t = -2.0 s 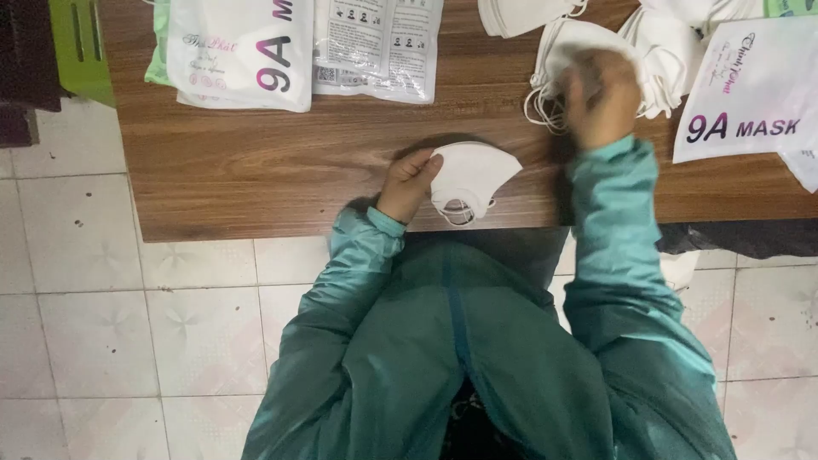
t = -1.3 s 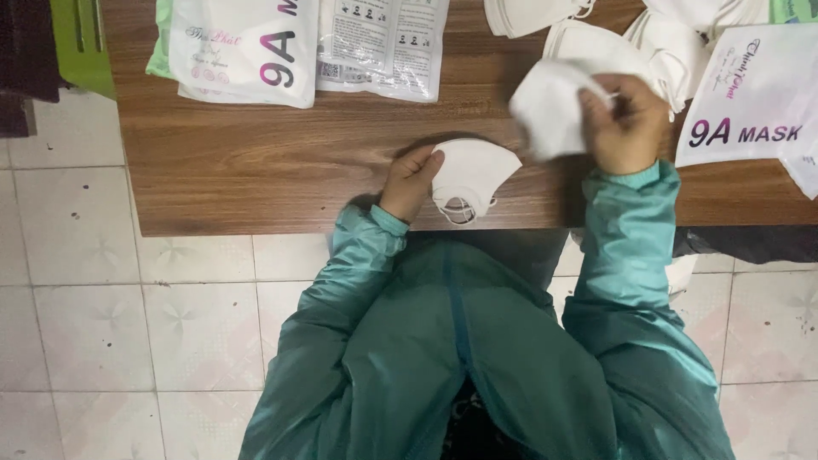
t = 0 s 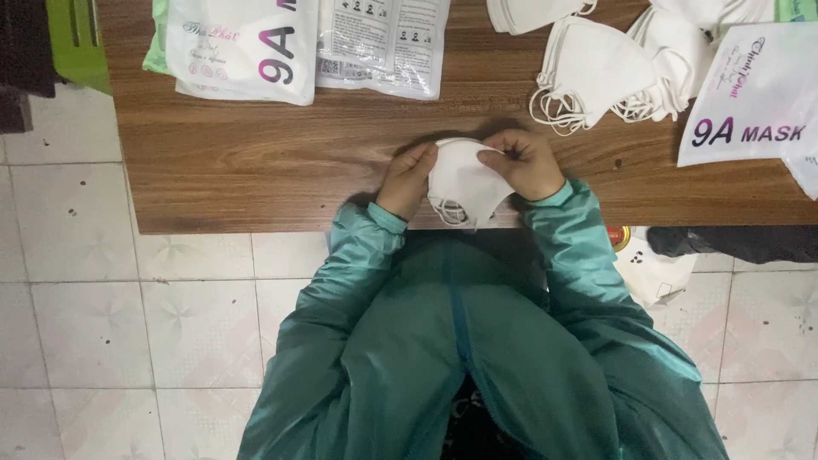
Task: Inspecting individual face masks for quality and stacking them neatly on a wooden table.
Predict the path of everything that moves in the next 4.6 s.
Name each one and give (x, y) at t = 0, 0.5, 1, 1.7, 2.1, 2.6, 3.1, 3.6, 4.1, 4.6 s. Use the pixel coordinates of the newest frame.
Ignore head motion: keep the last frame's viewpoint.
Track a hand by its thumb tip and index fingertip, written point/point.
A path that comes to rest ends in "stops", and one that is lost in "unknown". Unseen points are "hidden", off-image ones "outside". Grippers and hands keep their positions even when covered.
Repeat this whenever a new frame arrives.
white folded face mask: (598, 66) (598, 66) (587, 59) (584, 69) (515, 160) (475, 174) (487, 159) (466, 175) hidden hidden
right hand: (479, 157)/(480, 147) (506, 121)/(510, 112) (599, 69)/(626, 24) (608, 64)/(619, 44) (538, 132)/(551, 115) (498, 147)/(503, 137) (509, 140)/(519, 130) (483, 154)/(490, 146) (576, 62)/(581, 45) (611, 65)/(615, 61)

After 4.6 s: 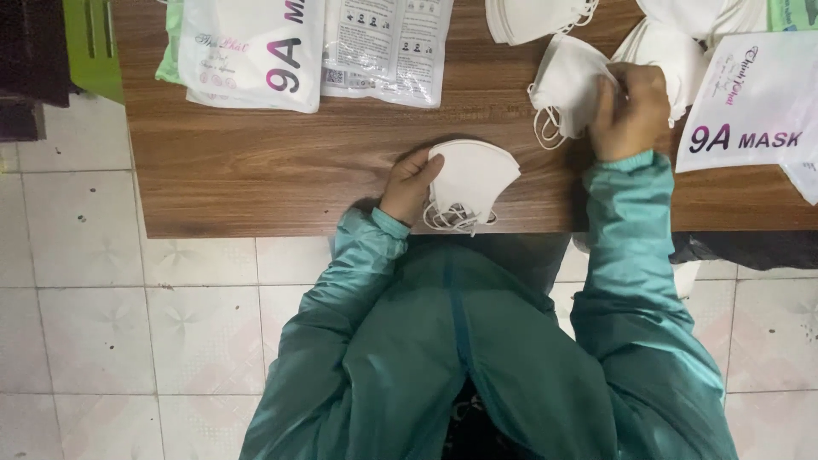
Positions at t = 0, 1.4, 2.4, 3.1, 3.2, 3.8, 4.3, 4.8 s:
white folded face mask: (573, 80) (477, 177) hidden hidden hidden hidden hidden hidden
white folded face mask: hidden (565, 78) (558, 113) (470, 181) (471, 182) hidden hidden hidden
white folded face mask: hidden hidden hidden (551, 99) (551, 99) (547, 118) (516, 178) (470, 189)
right hand: (608, 75)/(611, 71) (574, 90)/(600, 45) (583, 104)/(593, 108) (484, 156)/(483, 151) (484, 154)/(482, 145) (556, 105)/(562, 90) (509, 166)/(514, 123) (471, 161)/(477, 126)

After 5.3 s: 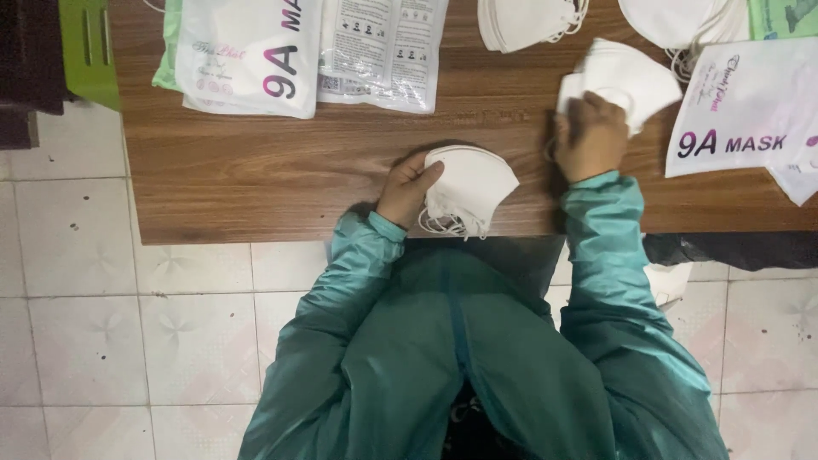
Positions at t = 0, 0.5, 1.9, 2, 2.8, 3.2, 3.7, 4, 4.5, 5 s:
white folded face mask: (629, 82) (581, 93) (472, 185) (474, 186) hidden hidden hidden hidden hidden hidden
white folded face mask: hidden hidden (590, 99) (590, 99) (580, 93) (561, 139) (472, 182) (471, 183) hidden hidden
white folded face mask: hidden hidden hidden hidden hidden hidden (567, 121) (567, 121) (556, 121) (516, 157)
right hand: (558, 115)/(569, 102) (577, 96)/(603, 61) (480, 167)/(484, 158) (491, 154)/(491, 142) (567, 111)/(611, 57) (580, 118)/(594, 103) (478, 161)/(481, 151) (484, 152)/(487, 138) (572, 114)/(590, 80) (536, 134)/(542, 125)

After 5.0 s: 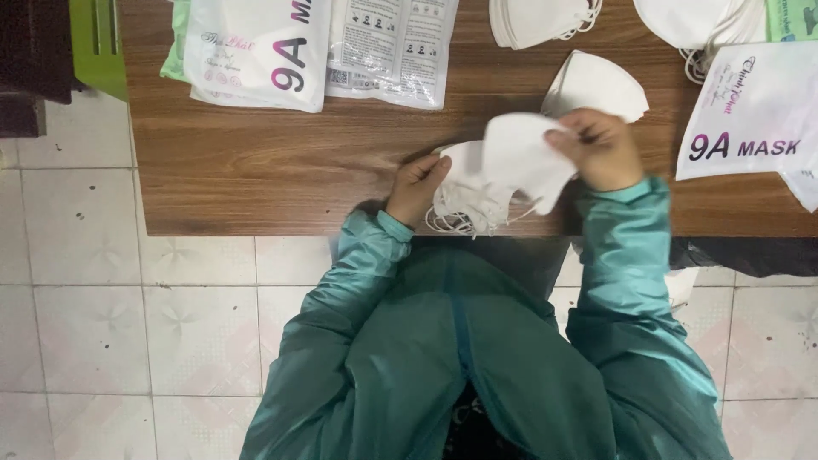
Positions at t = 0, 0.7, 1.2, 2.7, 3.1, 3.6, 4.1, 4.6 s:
stack of white face masks: (467, 183) (482, 183) (483, 183) (465, 186) (470, 185) (481, 182) (481, 181) (470, 183)
white folded face mask: (527, 157) (489, 178) hidden hidden hidden hidden hidden hidden
white folded face mask: (601, 86) (601, 86) (590, 89) (501, 174) (474, 182) hidden hidden hidden
white folded face mask: hidden hidden hidden (592, 95) (592, 95) (592, 95) (582, 97) (533, 156)
right hand: (547, 133)/(553, 125) (534, 122)/(535, 112) (585, 99)/(629, 52) (516, 166)/(515, 159) (493, 174)/(491, 171) (587, 90)/(642, 46) (611, 91)/(623, 75) (553, 123)/(564, 105)

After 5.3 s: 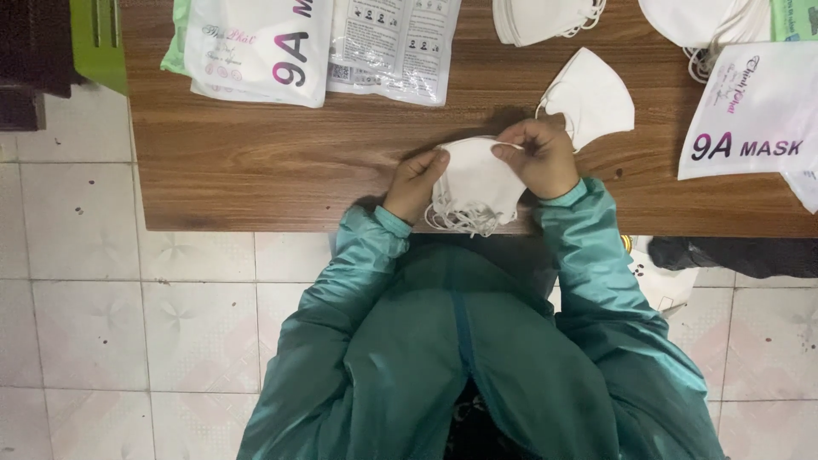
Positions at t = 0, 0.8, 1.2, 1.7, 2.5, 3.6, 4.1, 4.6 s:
stack of white face masks: (476, 181) (471, 182) (477, 182) (481, 180) (479, 194) (471, 208) (471, 208) (485, 172)
white folded face mask: (592, 95) (592, 95) (592, 95) (586, 95) (490, 183) hidden hidden hidden
white folded face mask: hidden hidden hidden hidden (570, 98) (509, 176) (482, 177) (397, 133)
left hand: (447, 154)/(456, 155) (442, 151)/(452, 149) (457, 166)/(455, 161) (452, 164)/(455, 152) (455, 165)/(458, 161) (437, 146)/(450, 135) (446, 148)/(459, 133) (340, 133)/(346, 118)
right hand: (491, 151)/(498, 141) (494, 145)/(497, 139) (514, 134)/(516, 127) (588, 108)/(619, 69) (496, 165)/(501, 157) (523, 160)/(534, 139) (498, 160)/(505, 148) (443, 223)/(449, 195)

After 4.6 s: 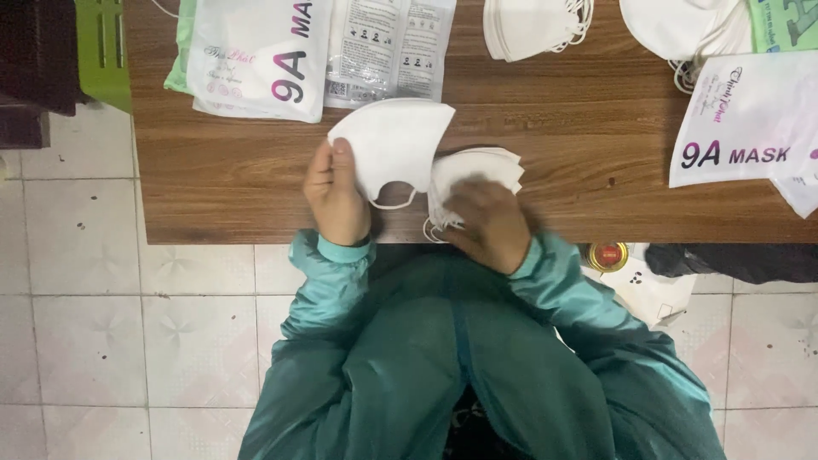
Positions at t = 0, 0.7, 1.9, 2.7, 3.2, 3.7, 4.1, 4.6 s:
stack of white face masks: (478, 179) (572, 104) stops
white folded face mask: (392, 143) (463, 189) (468, 187) hidden hidden hidden hidden hidden
white folded face mask: hidden hidden (578, 92) (473, 185) stops
left hand: (337, 143)/(343, 129) (425, 165)/(432, 160) (434, 166)/(443, 162) (438, 157)/(448, 154) stops
right hand: (438, 230)/(444, 203) (566, 118)/(563, 84) (604, 86)/(609, 84) (474, 164)/(480, 155) (562, 108)/(596, 58) (561, 108)/(597, 47) (561, 110)/(601, 47) (563, 109)/(589, 70)

